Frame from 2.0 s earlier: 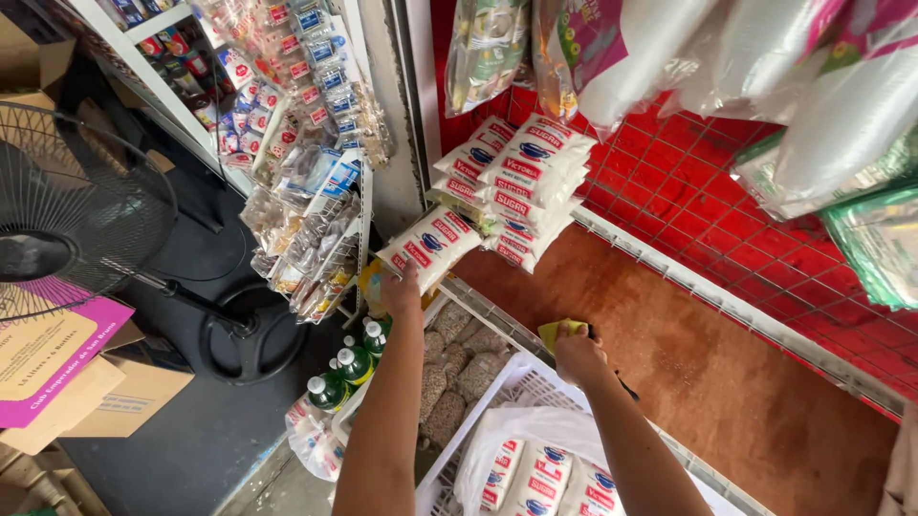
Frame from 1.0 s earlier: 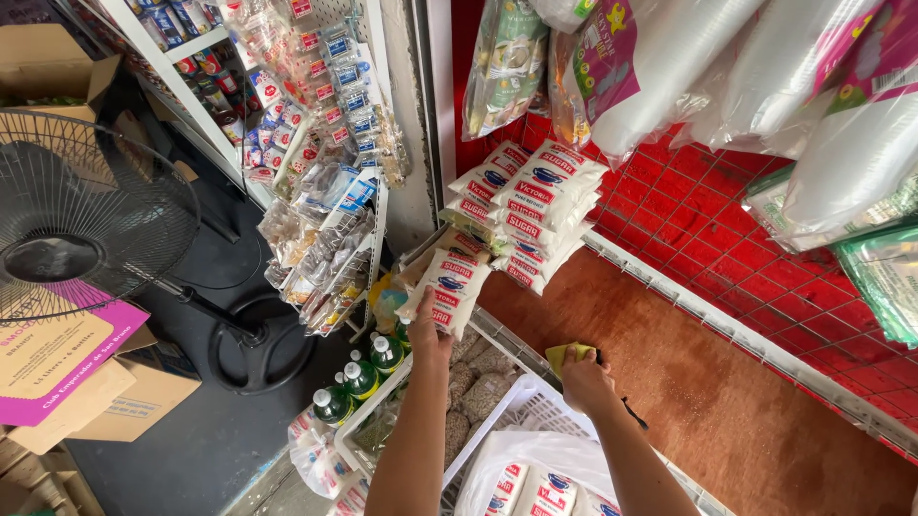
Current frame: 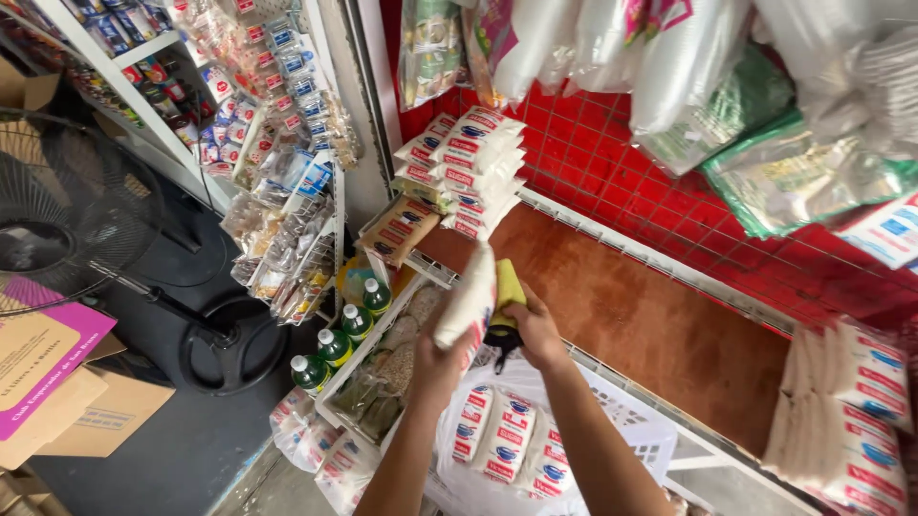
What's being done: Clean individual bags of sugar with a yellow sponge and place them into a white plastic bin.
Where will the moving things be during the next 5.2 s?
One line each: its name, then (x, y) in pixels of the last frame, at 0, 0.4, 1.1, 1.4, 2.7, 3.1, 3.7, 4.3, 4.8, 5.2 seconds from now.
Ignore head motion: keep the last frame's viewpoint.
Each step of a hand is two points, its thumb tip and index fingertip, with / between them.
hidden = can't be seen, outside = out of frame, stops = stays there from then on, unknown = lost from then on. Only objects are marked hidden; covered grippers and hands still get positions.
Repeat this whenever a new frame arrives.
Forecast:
yellow cleaning cloth: (506, 294) (474, 326) (555, 386) hidden (424, 415) (501, 414) (626, 368) stops
white sugar bag: (469, 304) (477, 310) (538, 368) (546, 386) (485, 367) (460, 350) (504, 378) (551, 413) (551, 388) (538, 414)
left hand: (474, 331)/(456, 291) (445, 353)/(450, 296) (536, 430)/(557, 372) (499, 421)/(499, 381) (447, 395)/(487, 367) (470, 398)/(505, 369) (486, 383)/(510, 334) (544, 421)/(536, 360) (547, 411)/(535, 366) (507, 428)/(494, 388)
right hand: (507, 308)/(503, 277) (480, 363)/(484, 308) (555, 368)/(534, 351) (558, 379)/(528, 365) (440, 449)/(416, 401) (511, 419)/(503, 409) (555, 357)/(537, 319) (628, 384)/(586, 325) (564, 425)/(559, 373) (542, 434)/(549, 399)

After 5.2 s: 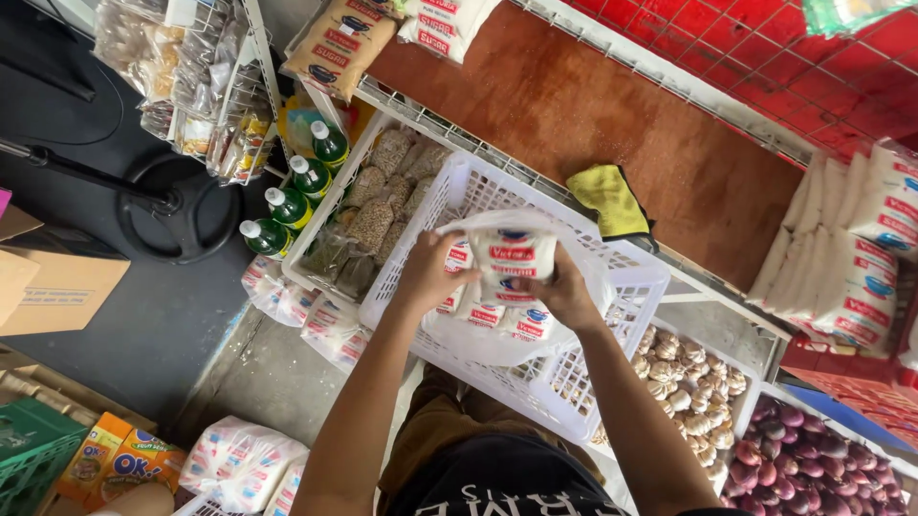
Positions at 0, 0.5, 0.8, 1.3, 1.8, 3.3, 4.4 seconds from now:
yellow cleaning cloth: (611, 202) (611, 202) (611, 202) (611, 202) (611, 202) (495, 108) (469, 120)
white sugar bag: (512, 264) (503, 287) (466, 272) (452, 260) (452, 260) (449, 273) (449, 273)
left hand: (480, 276)/(463, 234) (438, 274)/(438, 263) (435, 268)/(439, 246) (430, 274)/(433, 241) (429, 269)/(432, 237) (491, 170)/(489, 145) outside
right hand: (516, 282)/(524, 244) (496, 291)/(514, 265) (465, 266)/(474, 257) (444, 260)/(449, 247) (442, 265)/(462, 256) (507, 117)/(497, 84) (482, 127)/(479, 124)

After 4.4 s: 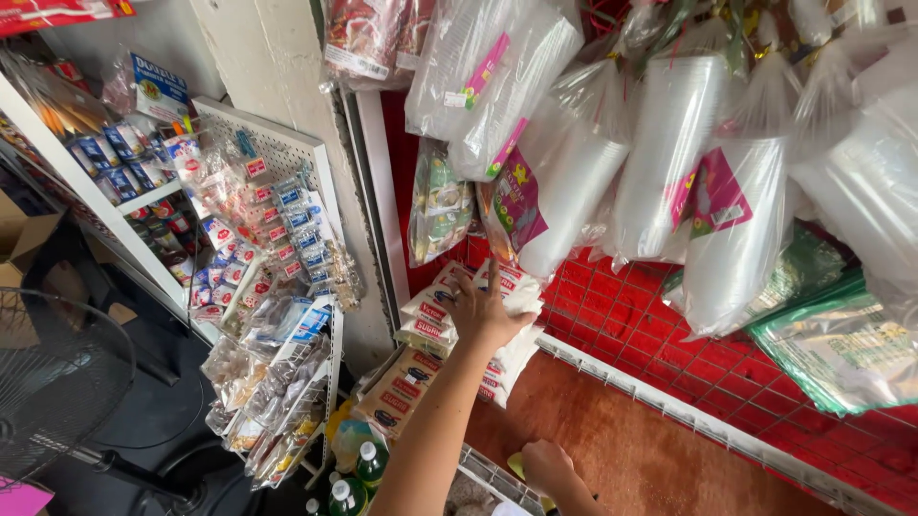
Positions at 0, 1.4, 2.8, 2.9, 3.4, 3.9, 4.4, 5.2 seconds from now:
yellow cleaning cloth: (519, 466) (495, 515) (590, 468) (600, 495) outside outside outside outside
white sugar bag: (505, 291) (496, 425) outside outside outside outside outside outside
left hand: (534, 316)/(492, 254) (478, 492)/(517, 442) outside/(487, 463) outside/(489, 472) outside/(499, 507) outside/(446, 495) outside outside
right hand: (531, 472)/(528, 468) outside (605, 487)/(589, 446) (622, 512)/(624, 443) outside outside outside outside

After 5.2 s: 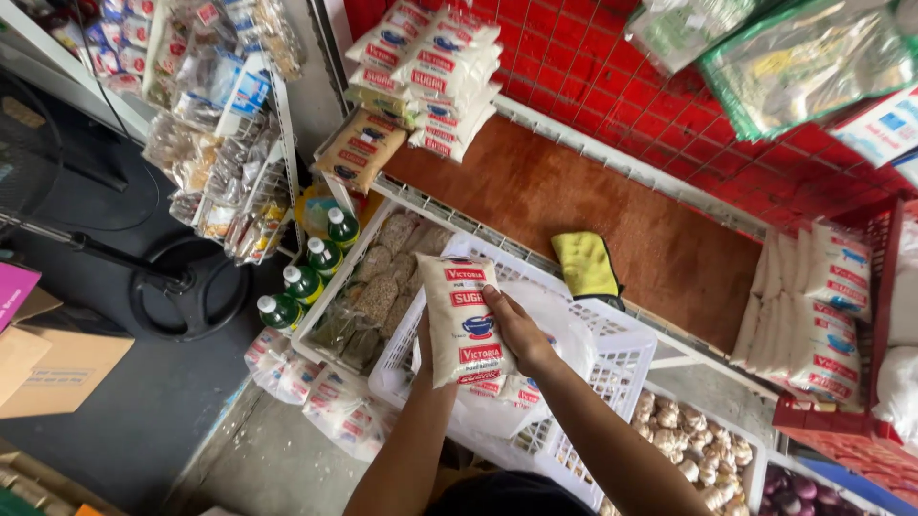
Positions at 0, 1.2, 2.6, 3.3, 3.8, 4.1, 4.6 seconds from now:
yellow cleaning cloth: (587, 267) (587, 267) (587, 267) (587, 267) (581, 239) (529, 223) (486, 230)
white sugar bag: (465, 318) (517, 347) (507, 355) (502, 338) (500, 325) stops
left hand: (434, 294)/(458, 284) (475, 386)/(471, 359) (446, 375)/(455, 354) (463, 375)/(465, 375) (526, 293)/(524, 278) (519, 281)/(518, 264) (449, 150)/(448, 152)
right hand: (490, 288)/(474, 294) (532, 337)/(535, 348) (481, 391)/(495, 347) (473, 368)/(484, 332) (562, 261)/(575, 224) (532, 239)/(526, 207) (499, 228)/(492, 229)

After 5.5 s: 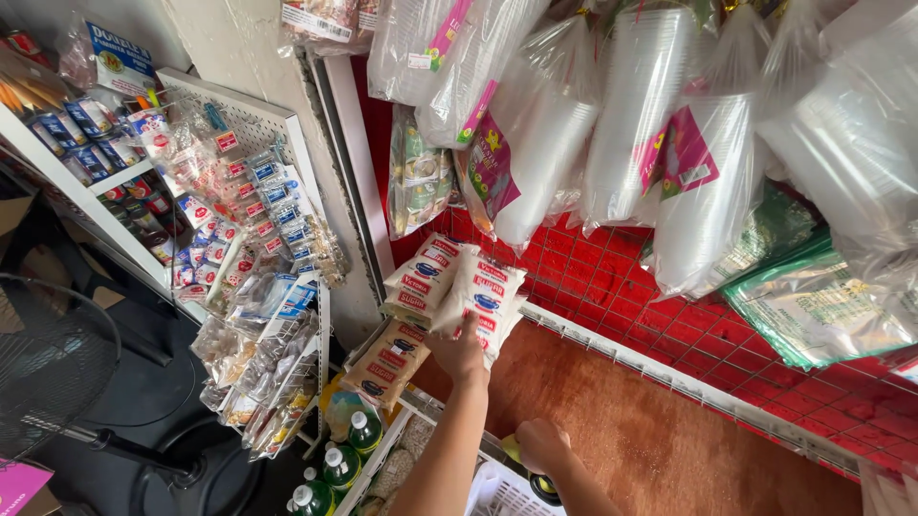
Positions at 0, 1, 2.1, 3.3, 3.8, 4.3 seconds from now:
yellow cleaning cloth: (518, 453) (543, 505) (625, 508) outside outside outside
white sugar bag: (483, 301) (519, 433) (553, 464) outside (461, 502) outside
left hand: (471, 311)/(446, 323) (534, 490)/(504, 440) (504, 499)/(470, 432) outside/(474, 469) (389, 492)/(436, 445) (439, 513)/(499, 475)
right hand: (525, 449)/(522, 447) (536, 515)/(551, 445) (621, 502)/(607, 440) (490, 503)/(500, 425) outside/(575, 494) (613, 496)/(617, 449)

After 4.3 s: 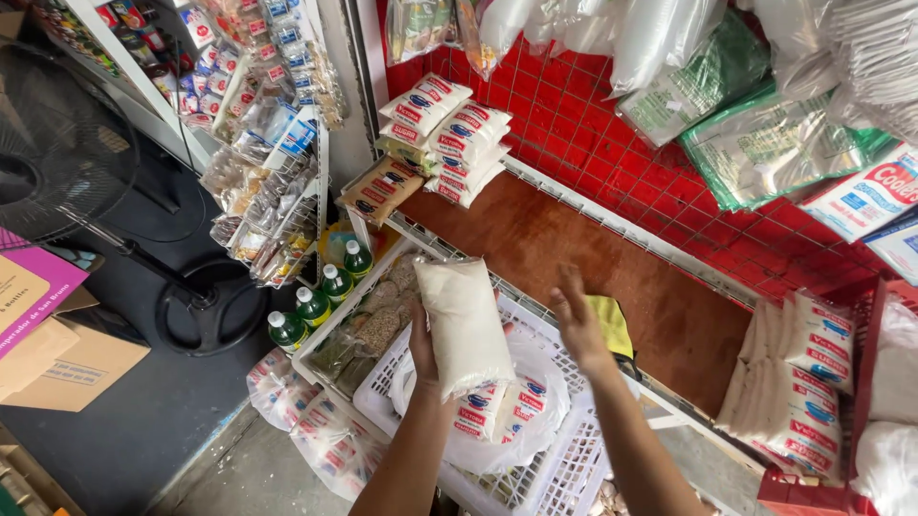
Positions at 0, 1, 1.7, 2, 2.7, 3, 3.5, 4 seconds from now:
white sugar bag: (463, 325) (505, 388) (499, 390) (490, 361) (487, 414) (500, 425) (530, 441) (528, 447)
white plastic bag: (488, 406) (488, 406) (488, 406) (488, 406) (488, 406) (488, 406) (536, 343) (522, 369)
left hand: (410, 297)/(462, 274) (509, 366)/(498, 364) (446, 347)/(471, 357) (462, 399)/(485, 353) (464, 428)/(477, 401) (500, 431)/(497, 397) (540, 433)/(524, 407) (540, 435)/(530, 403)
right hand: (552, 293)/(562, 266) (541, 343)/(483, 329) (544, 356)/(510, 340) (489, 375)/(479, 325) (539, 415)/(537, 404) (559, 440)/(559, 422) (596, 440)/(589, 392) (595, 443)/(588, 393)

